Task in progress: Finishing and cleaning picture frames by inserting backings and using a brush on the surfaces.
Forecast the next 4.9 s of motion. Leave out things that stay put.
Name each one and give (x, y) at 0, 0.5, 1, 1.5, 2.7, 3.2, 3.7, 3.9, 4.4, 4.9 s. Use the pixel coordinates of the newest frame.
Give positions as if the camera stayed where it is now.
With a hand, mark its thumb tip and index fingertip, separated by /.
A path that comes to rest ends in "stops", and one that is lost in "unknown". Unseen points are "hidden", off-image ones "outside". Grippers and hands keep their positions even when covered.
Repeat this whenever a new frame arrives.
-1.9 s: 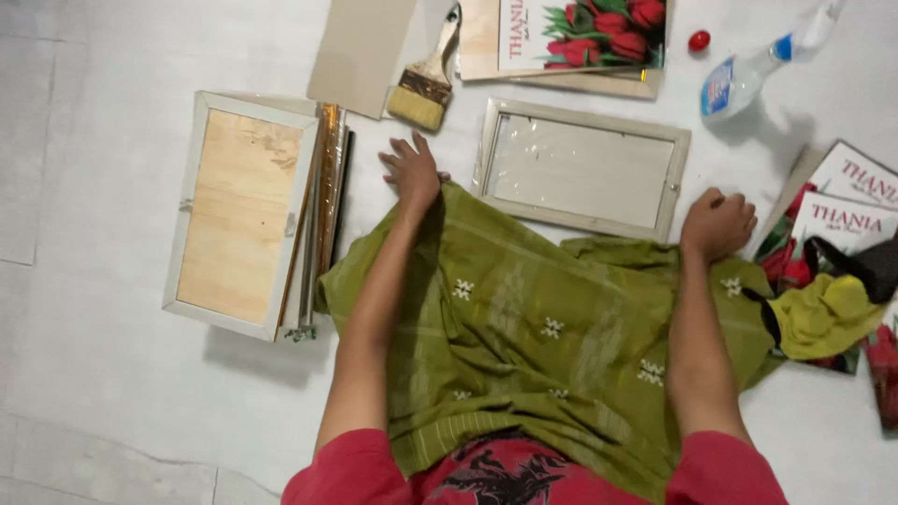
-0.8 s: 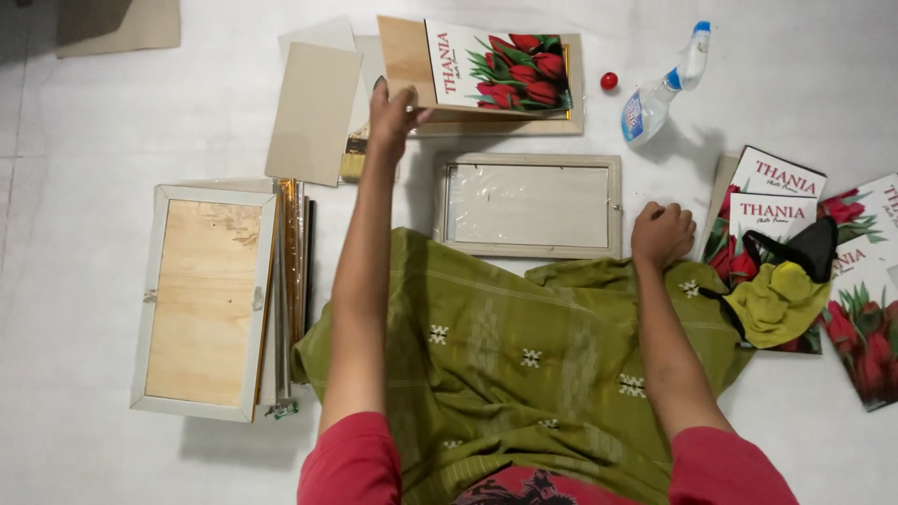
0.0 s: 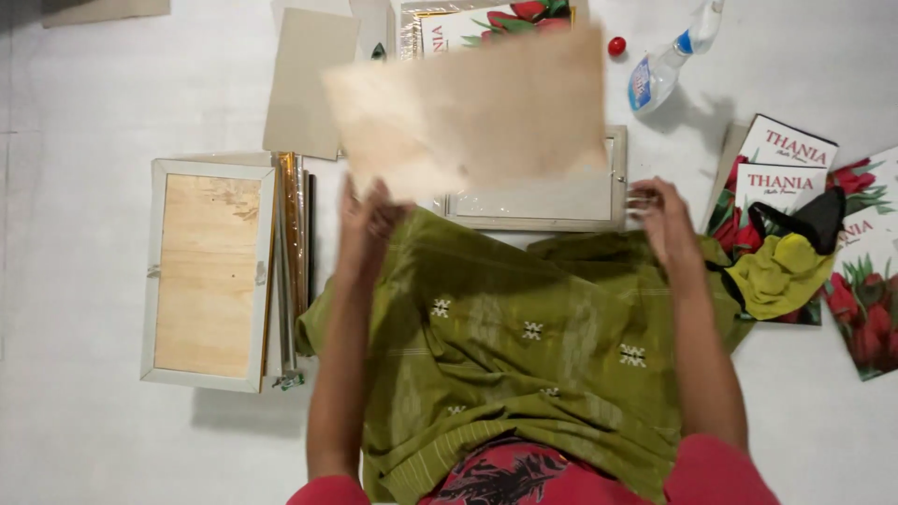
plywood backing board: (466, 112) (670, 201) (746, 191) (699, 176) (548, 183) (533, 179) stops
left hand: (378, 179)/(350, 168) (482, 215)/(468, 203) (466, 189)/(437, 176) (462, 188)/(435, 182) (434, 203)/(428, 162) stops
right hand: (653, 177)/(635, 182) (760, 213)/(800, 209) (841, 185)/(854, 175) (782, 167)/(812, 154) (599, 174)/(631, 170) (577, 175)/(616, 159) (543, 180)/(569, 151) (533, 181)/(557, 150) (611, 190)/(615, 174) (614, 187)/(618, 168)

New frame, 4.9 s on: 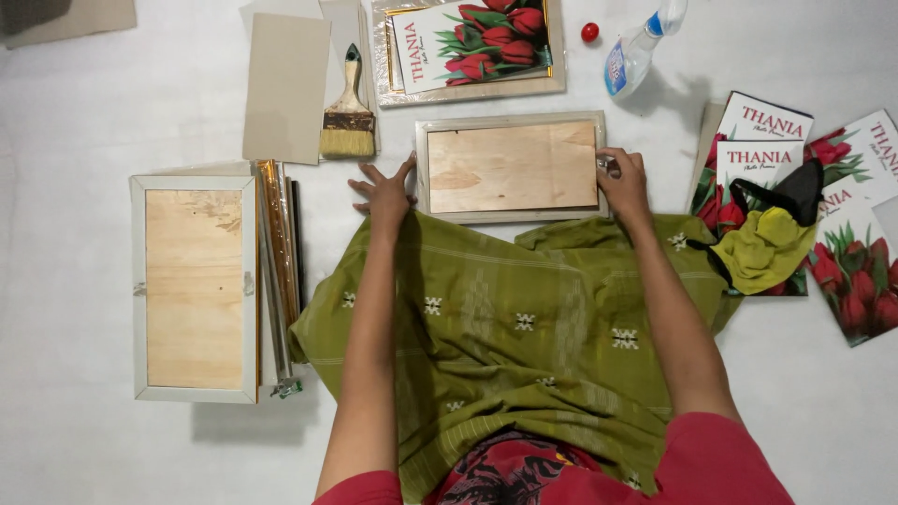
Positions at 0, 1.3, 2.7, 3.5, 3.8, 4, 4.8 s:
right hand: (594, 172)/(597, 152) (600, 161)/(608, 155) (565, 156)/(582, 138) (515, 173)/(536, 141) (509, 187)/(525, 146) (524, 201)/(528, 167) (578, 187)/(593, 161)

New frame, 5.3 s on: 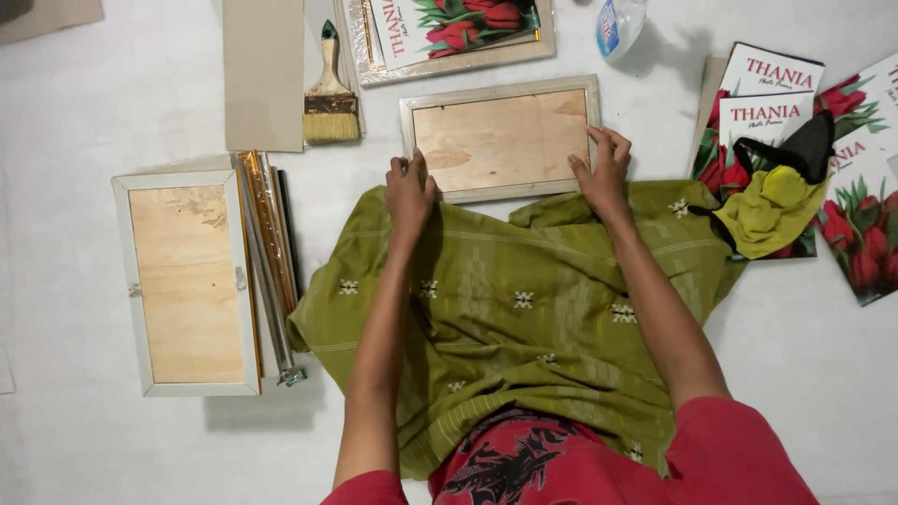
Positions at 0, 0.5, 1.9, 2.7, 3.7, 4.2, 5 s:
wide paintbrush: (331, 98) (331, 98) (365, 143) (398, 157) (434, 174) (570, 147) (585, 119)
left hand: (430, 178)/(420, 155) (398, 168)/(383, 161) (371, 153)/(359, 141) (399, 152)/(389, 122) (444, 192)/(427, 160) (577, 170)/(577, 146) (590, 135)/(583, 100)
right hand: (568, 157)/(585, 128) (602, 148)/(610, 132) (617, 116)/(647, 103) (625, 119)/(642, 109) stops

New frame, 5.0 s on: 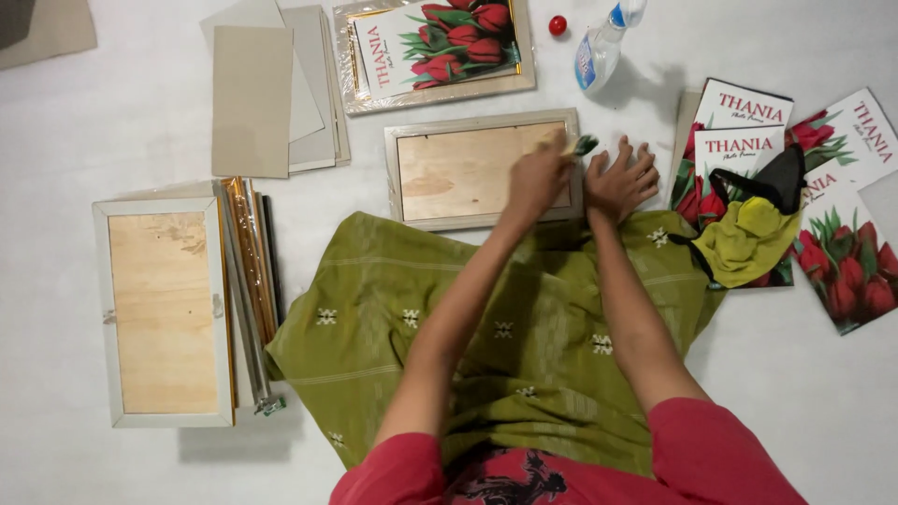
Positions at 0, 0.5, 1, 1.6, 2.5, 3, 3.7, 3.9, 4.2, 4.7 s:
wide paintbrush: (564, 150) (446, 136) (562, 108) (436, 112) (382, 135) (532, 168) (507, 210) (556, 196) (467, 211) (497, 210)
left hand: (570, 165)/(563, 132) (461, 141)/(448, 120) (569, 122)/(560, 94) (440, 116)/(428, 95) (392, 139)/(387, 139) (558, 175)/(541, 179) (520, 231)/(508, 190) (575, 195)/(565, 192) (488, 200)/(471, 194) (513, 232)/(501, 190)

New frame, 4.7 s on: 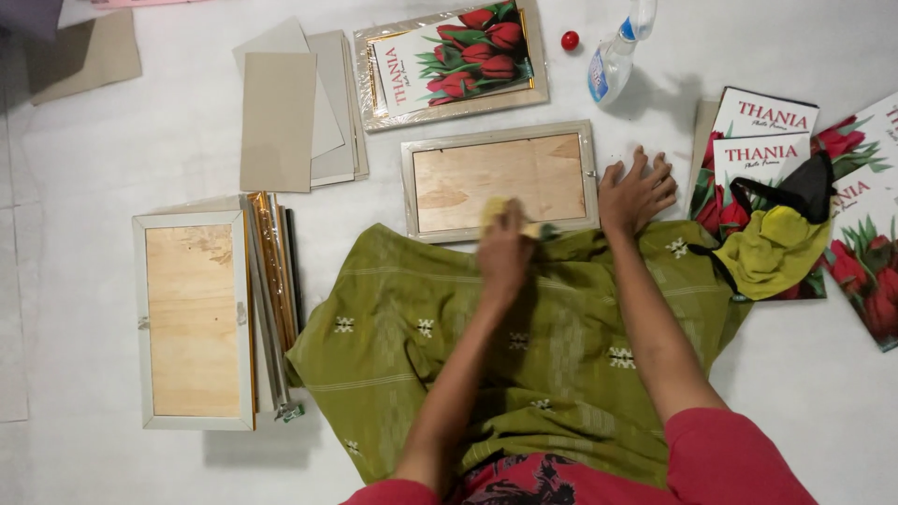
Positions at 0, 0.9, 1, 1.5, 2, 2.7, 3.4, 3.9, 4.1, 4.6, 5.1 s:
wide paintbrush: (511, 220) (451, 219) (505, 215) (478, 211) (495, 198) (411, 178) (538, 151) (537, 119) (573, 118) (388, 145) (559, 212)
left hand: (527, 243)/(514, 201) (465, 230)/(444, 196) (520, 234)/(508, 193) (498, 204)/(489, 194) (510, 210)/(494, 179) (410, 184)/(398, 159) (555, 177)/(545, 158) (538, 135)/(536, 95) (589, 119)/(577, 100) (389, 164)/(391, 149) (562, 222)/(570, 188)

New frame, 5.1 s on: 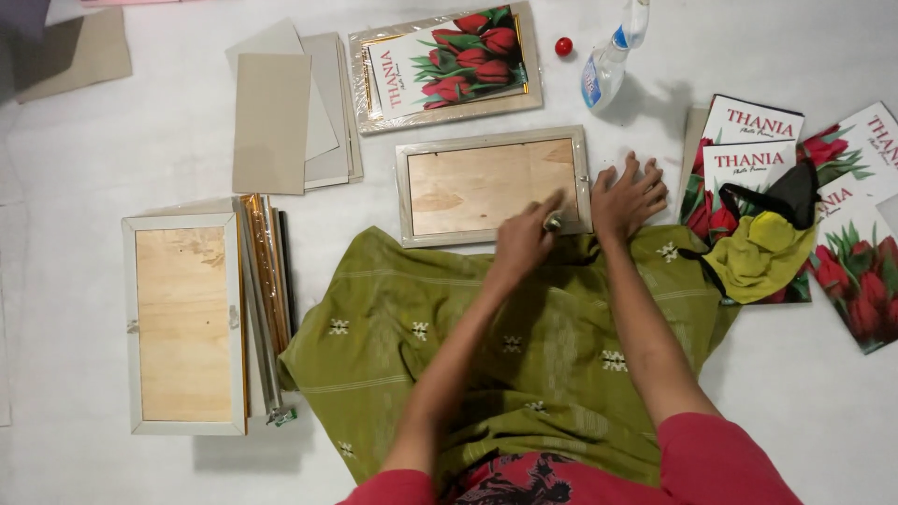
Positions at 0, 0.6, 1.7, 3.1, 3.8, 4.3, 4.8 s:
wide paintbrush: (551, 217) (401, 233) (415, 206) (573, 195) (423, 220) (514, 220) (459, 223)
left hand: (555, 227)/(563, 193) (407, 237)/(390, 211) (423, 206)/(406, 182) (590, 203)/(584, 177) (416, 202)/(432, 212) (528, 204)/(521, 199) (456, 207)/(477, 211)

